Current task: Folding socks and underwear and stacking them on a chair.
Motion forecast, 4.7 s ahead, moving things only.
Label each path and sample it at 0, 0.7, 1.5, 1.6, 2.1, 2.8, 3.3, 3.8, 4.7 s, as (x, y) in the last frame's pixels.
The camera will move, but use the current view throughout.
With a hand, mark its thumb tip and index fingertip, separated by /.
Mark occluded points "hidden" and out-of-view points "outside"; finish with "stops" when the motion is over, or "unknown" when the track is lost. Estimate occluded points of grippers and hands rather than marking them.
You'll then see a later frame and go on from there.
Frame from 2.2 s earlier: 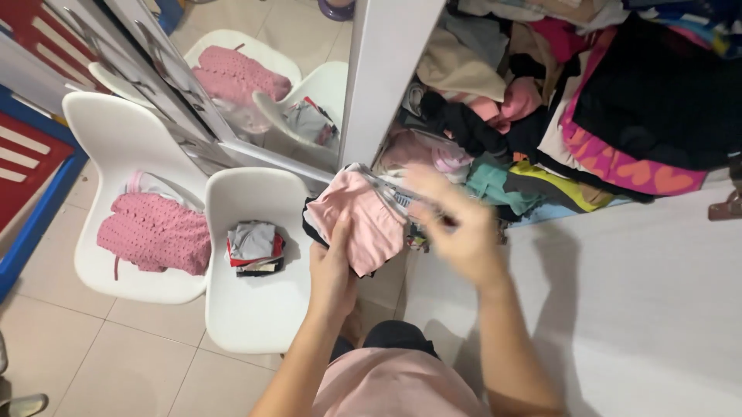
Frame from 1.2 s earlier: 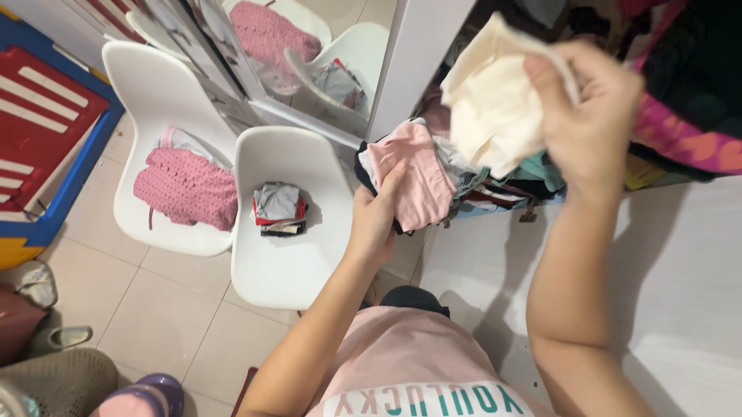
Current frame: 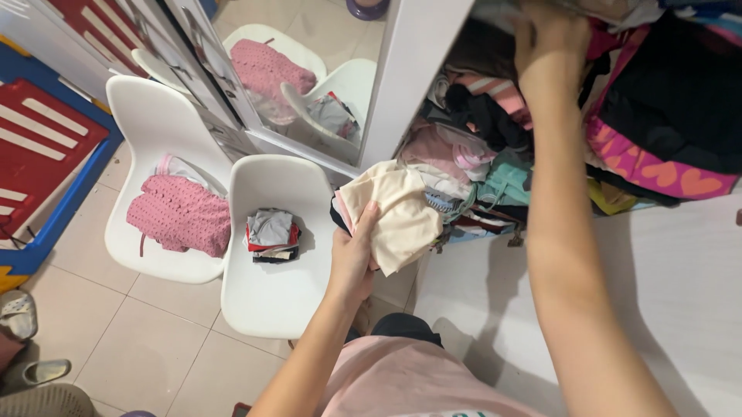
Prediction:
stack of folded underwear: (345, 211) (344, 209) (338, 214) (336, 215) (338, 215) (315, 245) (316, 236) (301, 232) (301, 232)
cream underwear: (394, 214) (394, 212) (353, 202) (351, 201) (347, 199) (311, 231) hidden hidden hidden
light blue underwear: (499, 14) (497, 38) (381, 201) (381, 205) (365, 200) (331, 244) (316, 241) (299, 236) (299, 236)
left hand: (373, 202)/(383, 216) (375, 203)/(386, 209) (347, 210)/(347, 195) (359, 212)/(356, 201) (361, 223)/(344, 206) (314, 247)/(314, 244) (276, 265)/(274, 261) (348, 226)/(351, 215) (402, 187)/(411, 177)
right hand: (521, 21)/(519, 6) (509, 37)/(515, 18) (384, 218)/(376, 204) (390, 217)/(377, 208) (368, 221)/(374, 198) (336, 240)/(328, 246) (319, 236)/(324, 238) (359, 222)/(359, 216) (500, 54)/(496, 42)

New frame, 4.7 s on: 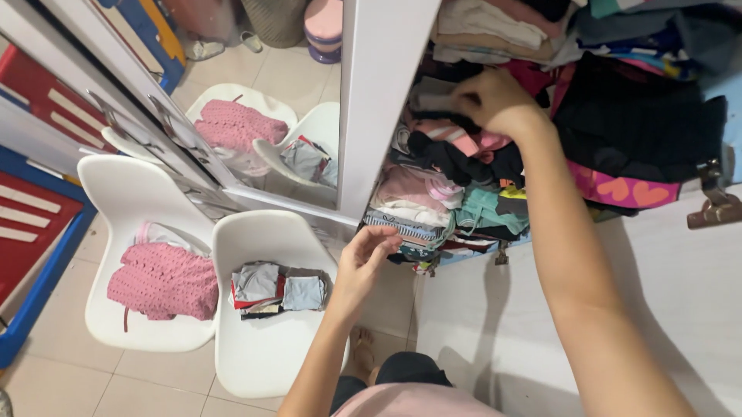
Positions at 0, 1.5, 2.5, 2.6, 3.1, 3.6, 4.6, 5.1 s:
pale beige-grey underwear: (438, 95) (373, 252) (326, 259) (318, 272) (316, 303) (306, 295) stops
black underwear: hidden (428, 92) (475, 228) (481, 244) (404, 328) (378, 301) (409, 287) (402, 312)
left hand: (388, 243)/(395, 231) (374, 248)/(381, 237) (323, 254)/(325, 244) (316, 269)/(313, 261) (309, 308)/(308, 307) (308, 297)/(290, 300) (371, 320)/(363, 278) (376, 306)/(375, 283)

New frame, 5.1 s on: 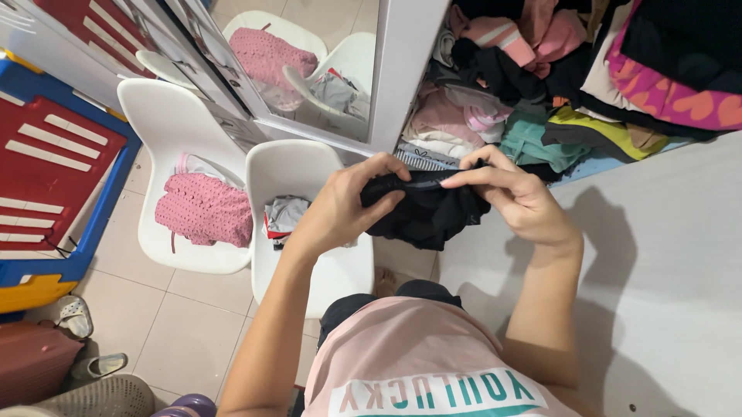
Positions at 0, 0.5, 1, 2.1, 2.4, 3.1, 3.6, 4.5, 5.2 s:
black underwear: (424, 206) (408, 195) (386, 179) (432, 183) (448, 181) (414, 181) (413, 215) (415, 204) (355, 220)
left hand: (399, 195)/(399, 173) (387, 179)/(391, 172) (302, 154)/(318, 139) (339, 180)/(322, 147) (365, 223)/(360, 198) (417, 204)/(402, 167) (407, 210)/(429, 166) (408, 199)/(412, 192) (325, 208)/(364, 219)
right hand: (480, 191)/(465, 163) (430, 200)/(421, 180) (466, 224)/(469, 211) (533, 147)/(549, 134) (526, 129)/(542, 122) (463, 195)/(469, 185) (433, 210)/(442, 166) (431, 195)/(426, 176) (377, 242)/(356, 227)

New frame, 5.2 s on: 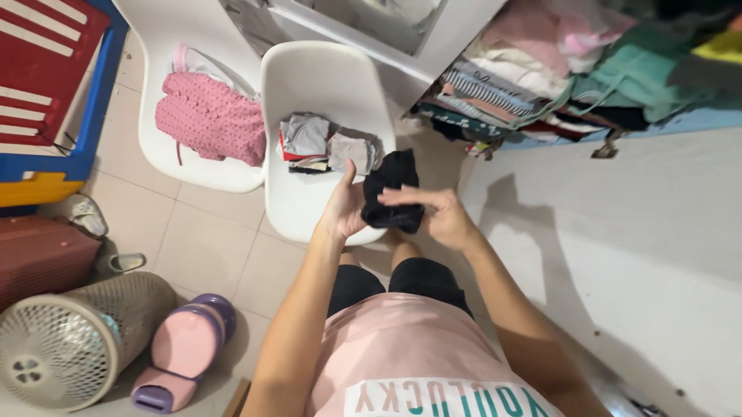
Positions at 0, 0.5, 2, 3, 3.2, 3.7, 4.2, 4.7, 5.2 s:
black underwear: (392, 192) (359, 194) (362, 154) stops
black socks with white lettering: hidden hidden outside outside outside outside (650, 136) (592, 158) (557, 179)
left hand: (350, 160)/(396, 175) (351, 182)/(358, 180) (583, 83)/(631, 34) outside outside (669, 138)/(714, 46) (456, 115)/(455, 105) (548, 184)/(562, 134) (543, 162)/(557, 142)
right hand: (414, 215)/(391, 196) (368, 180)/(371, 184) outside outside outside outside (692, 120)/(727, 84) (609, 139)/(637, 136) (576, 177)/(607, 131)

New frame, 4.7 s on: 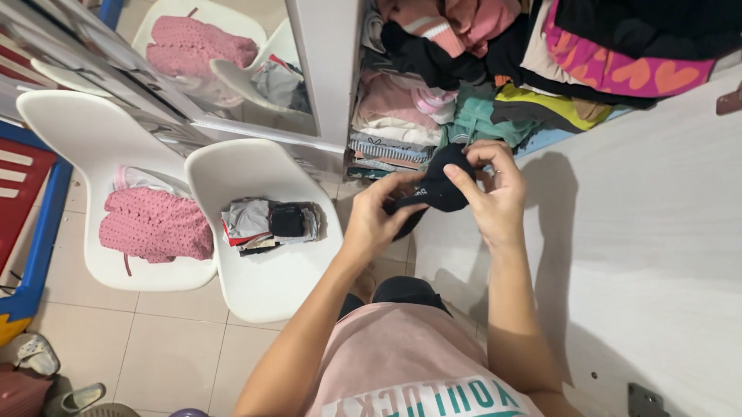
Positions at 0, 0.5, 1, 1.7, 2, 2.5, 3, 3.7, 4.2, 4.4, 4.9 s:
black socks with white lettering: (435, 188) (414, 208) (404, 203) (401, 210) (401, 208) (409, 194) (407, 213) (397, 207) (375, 194) (361, 190) (344, 180)
pink sock with white stripes: (427, 23) (427, 23) (427, 23) (427, 23) (427, 23) (427, 23) (427, 23) (427, 23) (427, 23) (427, 23) (415, 1)
left hand: (425, 212)/(421, 174) (410, 197)/(418, 181) (396, 190)/(395, 179) (407, 203)/(405, 174) (412, 217)/(399, 182) (400, 199)/(399, 167) (408, 199)/(417, 171) (408, 184)/(400, 171) (345, 164)/(360, 151) (345, 165)/(364, 140) (344, 167)/(346, 148)
right hand: (450, 171)/(466, 165) (436, 203)/(442, 167) (453, 208)/(458, 198) (429, 213)/(424, 192) (414, 225)/(418, 196) (422, 210)/(428, 172) (416, 230)/(416, 197) (399, 228)/(393, 199) (412, 200)/(413, 200) (412, 175)/(414, 168) outside

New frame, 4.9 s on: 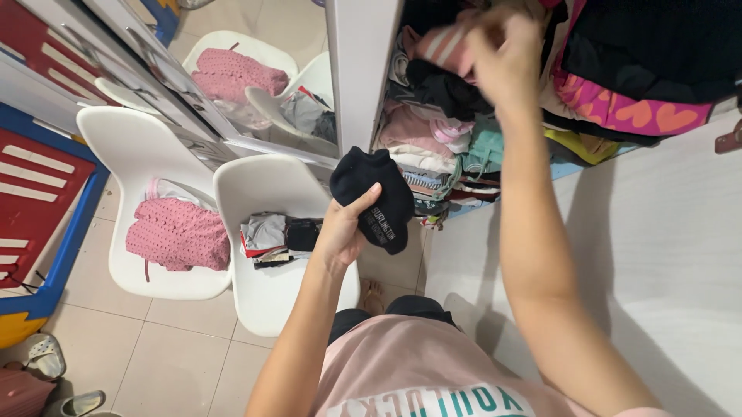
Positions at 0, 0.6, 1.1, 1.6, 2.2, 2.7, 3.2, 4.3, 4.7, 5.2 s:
black socks with white lettering: (374, 197) (375, 185) (379, 181) (374, 178) (395, 169) (444, 148) (408, 163) (372, 210) (404, 191) (392, 197)
pink sock with white stripes: (446, 49) (528, 54) (428, 213) (394, 188) (381, 197) (418, 166) (388, 183) (381, 181) (351, 172) (336, 182)
pink sock with white stripes: hidden (423, 52) (423, 52) (423, 52) (423, 33) hidden hidden (410, 235) (392, 222) (375, 228)
left hand: (375, 185)/(377, 169) (363, 168)/(378, 161) (364, 171)/(382, 163) (380, 201)/(397, 192) (368, 182)/(381, 176) (408, 151)/(416, 152) (381, 166)/(393, 165) (410, 215)/(404, 196) (376, 192)/(382, 193) (363, 200)/(369, 197)
right hand: (478, 31)/(482, 30) outside/(628, 18) (465, 202)/(466, 182) (406, 186)/(404, 185) (443, 30)/(453, 23) unknown

